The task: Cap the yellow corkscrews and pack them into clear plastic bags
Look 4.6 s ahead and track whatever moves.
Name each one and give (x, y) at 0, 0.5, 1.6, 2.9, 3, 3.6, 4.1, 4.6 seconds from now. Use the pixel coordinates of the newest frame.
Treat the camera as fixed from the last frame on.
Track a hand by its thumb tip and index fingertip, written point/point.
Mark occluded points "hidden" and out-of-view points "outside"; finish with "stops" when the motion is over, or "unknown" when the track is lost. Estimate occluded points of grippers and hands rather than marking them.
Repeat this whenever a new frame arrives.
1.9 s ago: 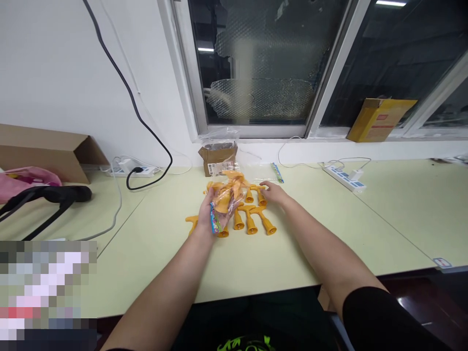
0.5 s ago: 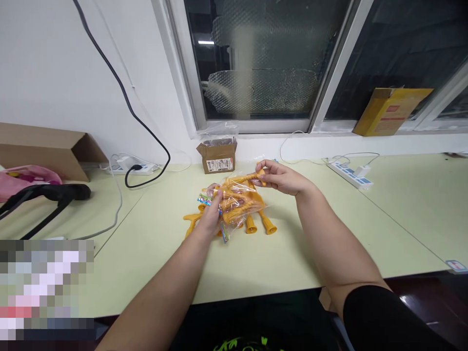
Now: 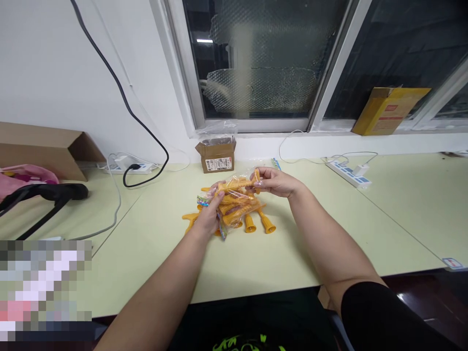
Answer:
yellow corkscrew: (244, 182) (241, 185) (234, 180) hidden hidden hidden hidden hidden
yellow corkscrew: (265, 220) (265, 220) (275, 215) (268, 192) (264, 193) (255, 193) (248, 196) (245, 191)
left hand: (226, 192)/(226, 185) (223, 189)/(234, 192) (216, 186)/(217, 187) (227, 194)/(227, 192) (225, 193)/(225, 190) (229, 191)/(230, 193) (238, 205)/(236, 193) (235, 203)/(233, 189)
right hand: (254, 186)/(254, 181) (248, 184)/(243, 186) (269, 209)/(271, 203) (273, 187)/(268, 191) (271, 190)/(265, 191) (264, 196)/(259, 194) (260, 201)/(260, 206) (262, 193)/(258, 185)

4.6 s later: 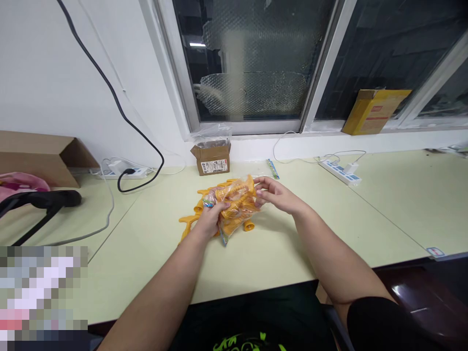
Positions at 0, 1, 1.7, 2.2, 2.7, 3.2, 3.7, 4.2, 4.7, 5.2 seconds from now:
clear plastic bag with blue header: (235, 206) (246, 208) (241, 219) (242, 218) (248, 221) (249, 224) (297, 192) (333, 194) stops
left hand: (231, 203)/(229, 190) (236, 205)/(233, 188) (223, 191)/(227, 194) (236, 208)/(232, 209) (244, 213)/(244, 214) (237, 201)/(240, 208) (226, 197)/(226, 198) (237, 212)/(239, 211) (239, 216)/(241, 216) (239, 216)/(242, 217)
right hand: (256, 193)/(253, 186) (249, 167)/(253, 169) (255, 189)/(252, 202) (256, 206)/(252, 207) (255, 214)/(252, 215) (258, 209)/(256, 215) (320, 174)/(317, 177) (346, 183)/(349, 177) (264, 185)/(265, 178) (269, 183)/(269, 173)

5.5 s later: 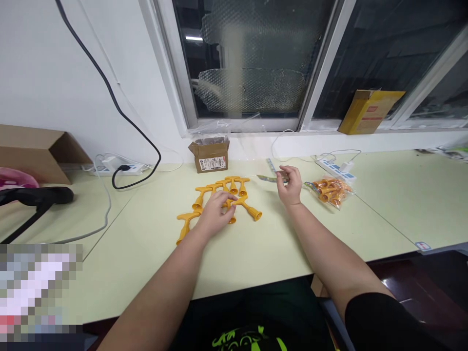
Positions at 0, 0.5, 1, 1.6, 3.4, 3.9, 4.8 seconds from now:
clear plastic bag with blue header: (260, 162) (249, 195) (229, 171) (236, 192) hidden (246, 213) (197, 197)
left hand: (234, 205)/(236, 202) (231, 194)/(218, 186) (213, 189)/(214, 188) (219, 199)/(220, 201) unknown
right hand: (279, 174)/(279, 168) (261, 195)/(257, 182) (268, 183)/(270, 180) (258, 196)/(257, 188) unknown

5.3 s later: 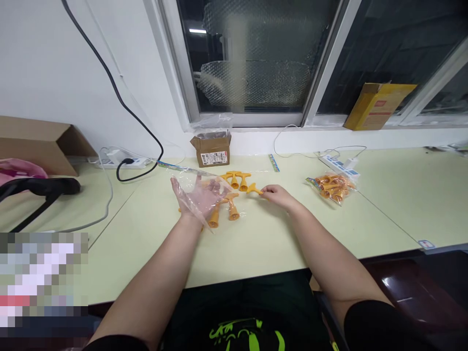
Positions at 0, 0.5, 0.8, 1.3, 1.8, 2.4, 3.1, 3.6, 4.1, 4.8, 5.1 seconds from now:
clear plastic bag with blue header: (196, 194) (197, 195) (198, 197) (213, 200) (228, 202) (200, 189) (206, 194) (204, 191) (213, 193) (218, 193) (226, 199)
yellow corkscrew: (254, 189) (253, 208) (238, 211) (219, 195) (217, 184) (201, 188) (204, 190) (202, 189) hidden hidden hidden
yellow corkscrew: (232, 209) (232, 209) (232, 209) (232, 209) (232, 209) (232, 209) (247, 198) (256, 185) (231, 203) (225, 194) (220, 194)
right hand: (259, 195)/(261, 196) (265, 210)/(254, 206) (251, 230)/(232, 215) (230, 217)/(222, 194) (225, 209)/(218, 196) (239, 204)/(233, 198) (254, 205)/(253, 200) (266, 181)/(261, 181) (240, 213)/(231, 204) (241, 208)/(227, 208) (233, 210)/(220, 199)

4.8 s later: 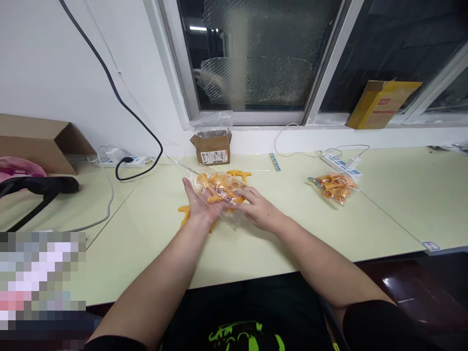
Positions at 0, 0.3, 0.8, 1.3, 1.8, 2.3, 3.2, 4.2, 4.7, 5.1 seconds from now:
clear plastic bag with blue header: (218, 192) (226, 199) (223, 192) (204, 188) (202, 187) (205, 184) (222, 190) (224, 194) (200, 188) (201, 188)
yellow corkscrew: (212, 221) (212, 221) (212, 221) (212, 221) (245, 204) (247, 195) (227, 193) (221, 195) (203, 187) (202, 190)
left hand: (183, 178)/(215, 175) (197, 180)/(222, 180) (196, 179)/(223, 179) (169, 177)/(197, 178) (170, 178)/(199, 180) (180, 175)/(203, 172) (206, 178)/(232, 179) (201, 178)/(229, 181) (170, 177)/(195, 176) (177, 176)/(200, 172)
right hand: (242, 208)/(226, 208) (233, 210)/(220, 198) (238, 204)/(231, 196) (233, 219)/(215, 212) (250, 205)/(246, 205) (251, 199)/(250, 199) (237, 204)/(230, 191) (233, 204)/(228, 201) (231, 215)/(220, 205) (214, 235)/(197, 222)

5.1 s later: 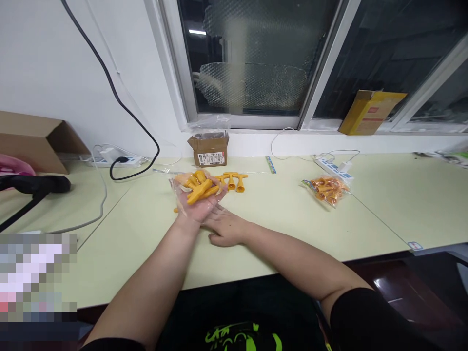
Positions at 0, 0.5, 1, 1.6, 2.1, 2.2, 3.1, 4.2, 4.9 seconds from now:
clear plastic bag with blue header: (198, 189) (196, 192) (204, 192) (213, 192) (215, 196) (216, 196) (210, 189) (210, 193) (206, 188)
yellow corkscrew: hidden (213, 219) (257, 200) (224, 198) (216, 195) (216, 192) hidden hidden hidden
left hand: (175, 177)/(198, 173) (176, 178)/(209, 175) unknown
right hand: (210, 236)/(193, 223) (220, 221)/(211, 215) (260, 206)/(264, 206) (230, 201)/(231, 203) (225, 212)/(214, 196) (224, 209)/(217, 191) (229, 207)/(220, 201) (235, 196)/(238, 188) (246, 191)/(243, 183)

